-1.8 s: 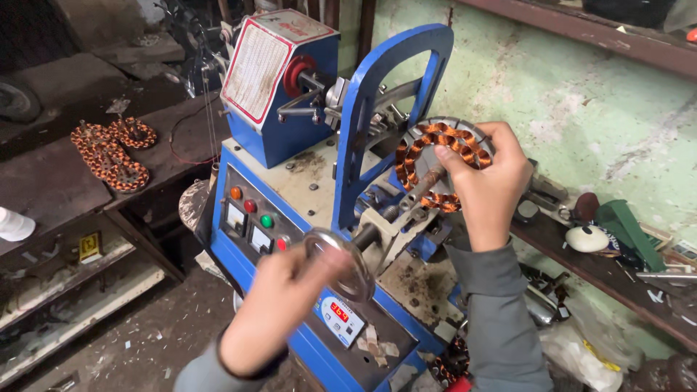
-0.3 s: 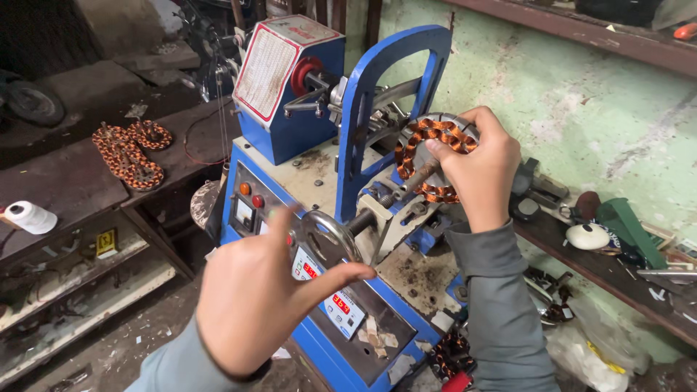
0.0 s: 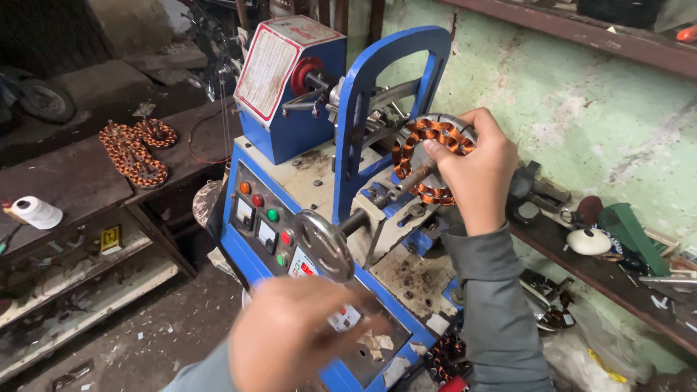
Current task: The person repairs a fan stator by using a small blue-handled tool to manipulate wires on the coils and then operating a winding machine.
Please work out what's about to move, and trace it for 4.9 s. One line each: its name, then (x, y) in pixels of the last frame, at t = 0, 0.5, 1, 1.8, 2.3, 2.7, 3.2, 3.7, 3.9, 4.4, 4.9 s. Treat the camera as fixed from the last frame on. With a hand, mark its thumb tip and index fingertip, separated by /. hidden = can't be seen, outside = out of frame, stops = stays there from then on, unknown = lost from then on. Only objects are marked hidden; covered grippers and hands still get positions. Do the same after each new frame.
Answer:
chrome handwheel with threaded shaft: (322, 246) (322, 246) (317, 243) (322, 239) (322, 239) (328, 244) (329, 238) (330, 236) (331, 243) (331, 237) (340, 236)
left hand: (352, 320)/(350, 283) (383, 336)/(348, 314) (290, 223)/(294, 270) (339, 279)/(296, 223) (330, 234)/(308, 279) (319, 294)/(341, 249) (341, 297)/(337, 271) (308, 213)/(308, 250) (342, 308)/(346, 288) (326, 223)/(331, 268) (342, 288)/(344, 261)

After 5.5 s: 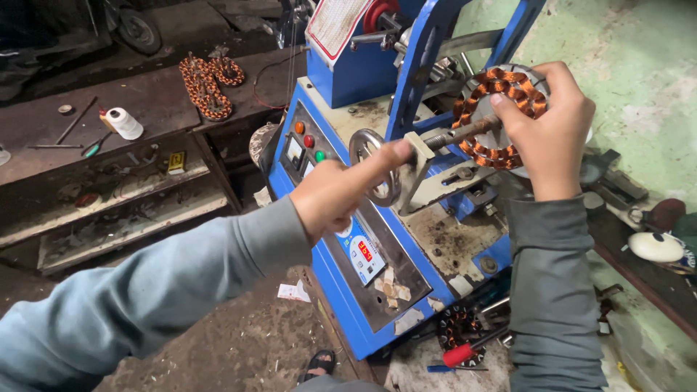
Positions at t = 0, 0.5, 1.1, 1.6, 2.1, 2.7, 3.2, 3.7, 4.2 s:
chrome handwheel with threaded shaft: (374, 168) (374, 167) (377, 167) (388, 170) (381, 167) (381, 168) (380, 171) (370, 171) (357, 165)
left hand: (399, 155)/(346, 179) (384, 183)/(356, 135) (397, 194)/(382, 140) (378, 191)/(391, 130) (398, 172)/(386, 159) (410, 179)/(387, 166) (362, 182)/(361, 140) (382, 193)/(384, 130) (442, 277)/(464, 251)

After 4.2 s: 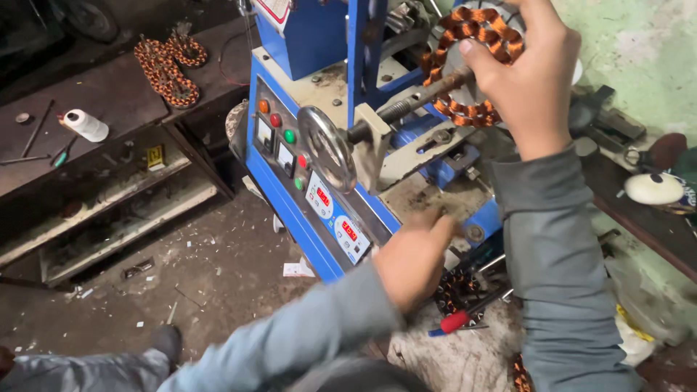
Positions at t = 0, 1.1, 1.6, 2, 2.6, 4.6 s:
copper-wound fan stator: (476, 63) (478, 63) (481, 65) (484, 61) (475, 65) (457, 29)
chrome handwheel with threaded shaft: (326, 148) (347, 158) (368, 150) (373, 147) (347, 158) (325, 131)
left hand: (431, 257)/(452, 228) (370, 166)/(363, 141) (355, 174)/(385, 173) (363, 183)/(380, 171) (373, 193)/(370, 128) (428, 23)/outside
right hand: (475, 49)/(496, 17) (476, 43)/(503, 24) (482, 45)/(507, 25) (481, 41)/(508, 22) (473, 43)/(499, 17) (450, 109)/(494, 76)

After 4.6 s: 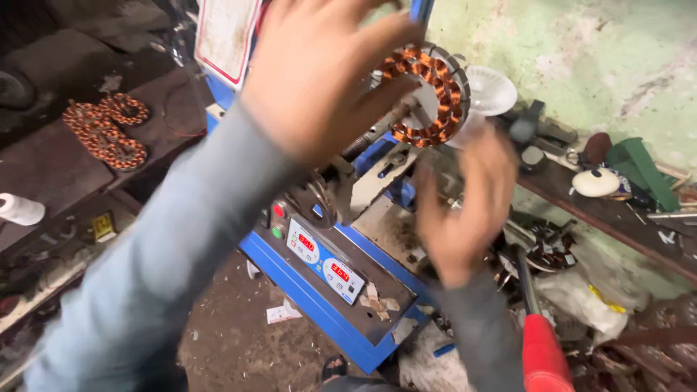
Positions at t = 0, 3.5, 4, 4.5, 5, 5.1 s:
copper-wound fan stator: (423, 96) (402, 83) stops
left hand: (394, 92)/(395, 47) (405, 31)/(408, 14) (406, 25)/outside (339, 71)/(350, 34) (274, 95)/(261, 54) (295, 89)/(283, 63)
right hand: (423, 156)/(457, 126) (404, 56)/(417, 29) (441, 3)/(431, 24) (433, 14)/(435, 37) (446, 13)/(453, 32) (448, 14)/(459, 31)

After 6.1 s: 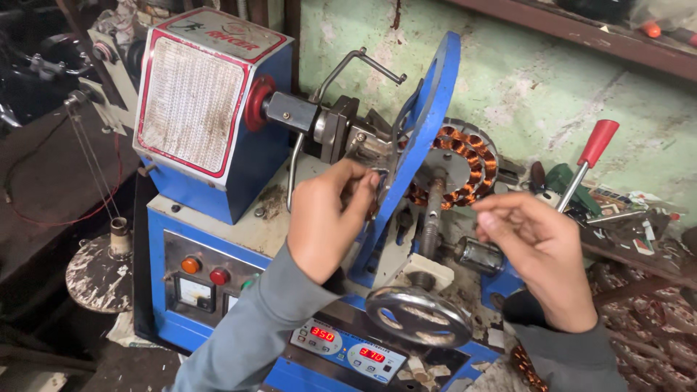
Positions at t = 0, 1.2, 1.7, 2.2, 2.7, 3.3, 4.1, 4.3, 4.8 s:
left hand: (374, 177)/(372, 178) (357, 249)/(356, 232) (378, 275)/(397, 237) (408, 255)/(418, 206) (406, 256)/(415, 224) (419, 245)/(422, 211) (428, 252)/(433, 212) (427, 252)/(432, 217) (430, 256)/(436, 214)
right hand: (488, 219)/(482, 204) (452, 162)/(453, 153) (456, 149)/(452, 140) (447, 168)/(440, 170) (502, 168)/(496, 166) (531, 229)/(528, 232) (489, 225)/(484, 209) (490, 226)/(486, 211) (491, 232)/(488, 217)

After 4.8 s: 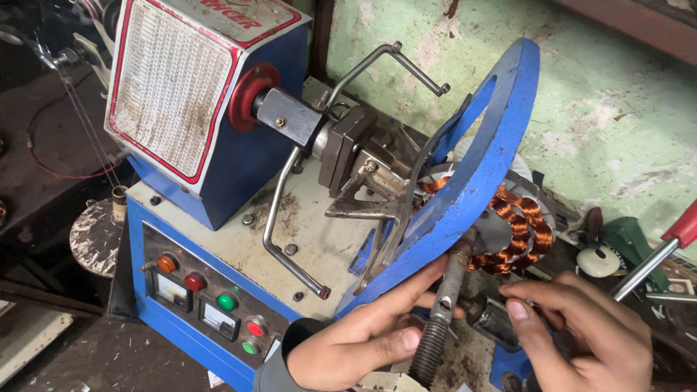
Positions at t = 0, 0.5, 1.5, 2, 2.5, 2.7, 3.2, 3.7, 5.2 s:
left hand: (420, 336)/(446, 267) (414, 321)/(430, 255) outside (421, 262)/(407, 230) (401, 247)/(393, 220) (414, 256)/(417, 250) (471, 309)/(464, 292) (476, 349)/(470, 302) (310, 391)/(308, 382)
right hand: (517, 304)/(516, 284) (492, 311)/(495, 296) (476, 298)/(481, 310) (495, 322)/(499, 332) (498, 328)/(500, 338) (495, 327)/(498, 337) (497, 327)/(500, 340) (489, 323)/(488, 342) (477, 307)/(472, 319)

